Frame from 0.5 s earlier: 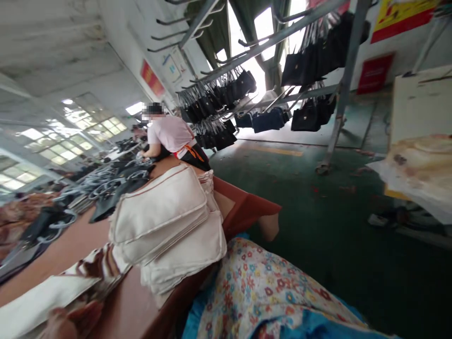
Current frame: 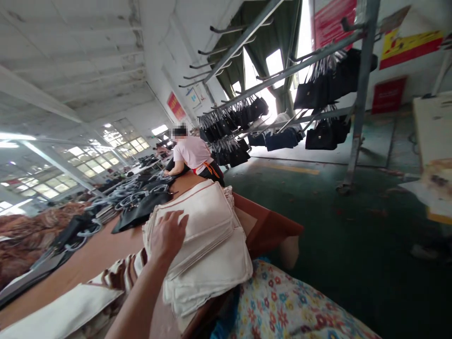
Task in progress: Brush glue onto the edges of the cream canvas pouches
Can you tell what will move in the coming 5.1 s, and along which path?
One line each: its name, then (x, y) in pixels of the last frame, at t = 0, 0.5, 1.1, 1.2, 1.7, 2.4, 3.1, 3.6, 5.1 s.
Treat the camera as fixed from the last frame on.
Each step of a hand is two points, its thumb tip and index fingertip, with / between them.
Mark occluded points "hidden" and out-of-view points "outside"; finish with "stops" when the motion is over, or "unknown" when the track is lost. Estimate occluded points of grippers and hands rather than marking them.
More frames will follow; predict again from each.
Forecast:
cream canvas pouch with brown lining: (198, 215) (188, 218) (196, 283) (207, 315) outside outside outside outside (235, 337)
thin glue tool with red handle: hidden (333, 226) (203, 198) (185, 236) outside (190, 300) (203, 283) (218, 303) (206, 268)
left hand: (186, 217)/(184, 213) (208, 188)/(207, 189) (180, 256)/(165, 238) (171, 303)/(149, 296) outside outside (205, 304)/(208, 321) (200, 299)/(215, 313) (209, 308)/(217, 318)

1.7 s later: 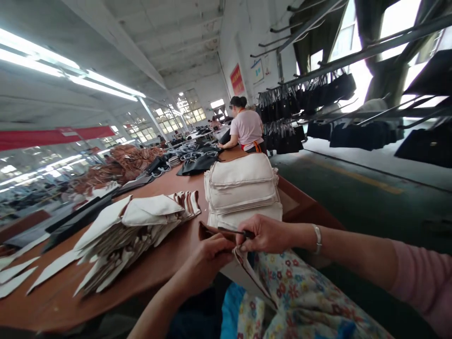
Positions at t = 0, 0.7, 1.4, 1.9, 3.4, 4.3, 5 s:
cream canvas pouch with brown lining: (240, 266) (240, 259) (247, 247) (248, 247) (251, 243) (257, 248) (268, 252)
thin glue tool with red handle: (239, 233) (239, 220) (246, 218) (256, 232) (254, 207) (264, 234) (269, 205)
left hand: (236, 253)/(238, 257) (233, 241)/(236, 250) (245, 229)/(245, 240) (243, 224)/(252, 237) (250, 231)/(253, 240) (255, 233)/(257, 234) (270, 243)/(273, 252)
right hand: (243, 248)/(242, 246) (238, 235)/(240, 236) (245, 230)/(246, 230) (255, 232)/(251, 234) (250, 220)/(252, 217) (267, 237)/(278, 248) (271, 211)/(277, 220)

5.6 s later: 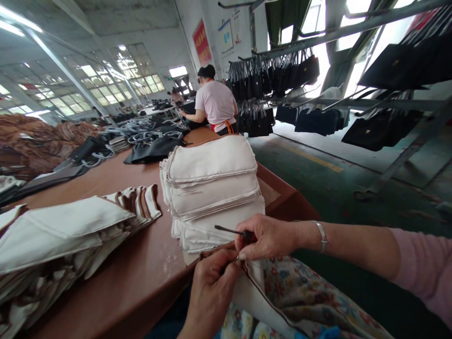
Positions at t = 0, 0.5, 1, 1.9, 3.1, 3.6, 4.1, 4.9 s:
cream canvas pouch with brown lining: (253, 294) (250, 297) (252, 296) (248, 291) (248, 309) (250, 303) (253, 295) (251, 294)
thin glue tool with red handle: (237, 233) (252, 276) (253, 224) (236, 216) (241, 261) (247, 233) (244, 233) (263, 257)
left hand: (244, 261)/(250, 264) (227, 252)/(239, 267) (246, 266)/(245, 284) unknown
right hand: (243, 264)/(240, 255) (252, 261)/(249, 266) (249, 249)/(249, 251) (244, 260)/(228, 241) (248, 293)/(248, 285) (249, 265)/(249, 263) (245, 266)/(249, 259) (261, 265)/(261, 270)

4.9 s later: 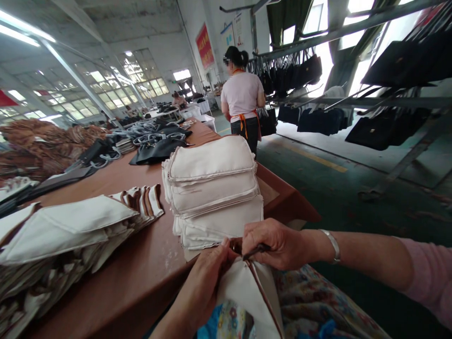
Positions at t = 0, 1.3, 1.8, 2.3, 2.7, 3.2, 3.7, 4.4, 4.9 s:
cream canvas pouch with brown lining: (249, 290) (246, 286) (168, 264) (158, 130) (203, 143) (203, 143) hidden hidden hidden
cream canvas pouch with brown lining: (211, 159) (211, 159) (211, 159) (211, 159) (217, 163) (221, 158) (205, 283) (236, 324) (227, 301)
thin glue tool with red handle: (256, 250) (242, 257) (152, 255) (178, 89) (233, 106) (278, 108) (229, 220) (210, 272) (219, 232)
left hand: (231, 244)/(243, 265) (242, 264)/(239, 283) unknown
right hand: (253, 258)/(253, 262) (241, 273)/(250, 264) (159, 305)/(159, 274) (172, 102)/(176, 104) (225, 111)/(227, 117) (264, 120)/(261, 120) (239, 277)/(210, 246) (214, 309)/(215, 293) (220, 259)/(221, 262)

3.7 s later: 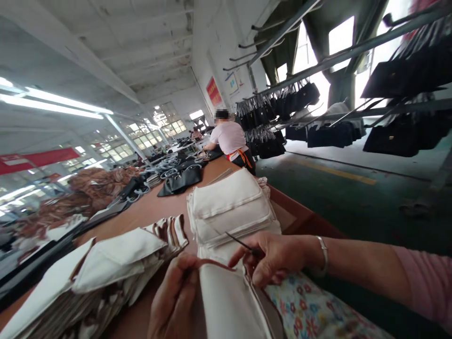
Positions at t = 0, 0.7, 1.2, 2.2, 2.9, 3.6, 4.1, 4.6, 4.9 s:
cream canvas pouch with brown lining: (233, 303) outside (254, 329) (260, 313) (253, 316) (265, 320) (263, 311) outside (240, 334)
thin glue tool with red handle: (246, 246) (236, 293) (240, 257) (242, 252) (251, 268) (251, 263) (260, 248) (239, 264) (254, 255)
right hand: (257, 291)/(234, 269) (242, 326)/(242, 313) (243, 282)/(244, 285) (241, 271)/(246, 275) (249, 279)/(250, 281) (251, 282)/(258, 283) (257, 270)/(262, 271) (240, 302)/(243, 291) (258, 276)/(256, 271)

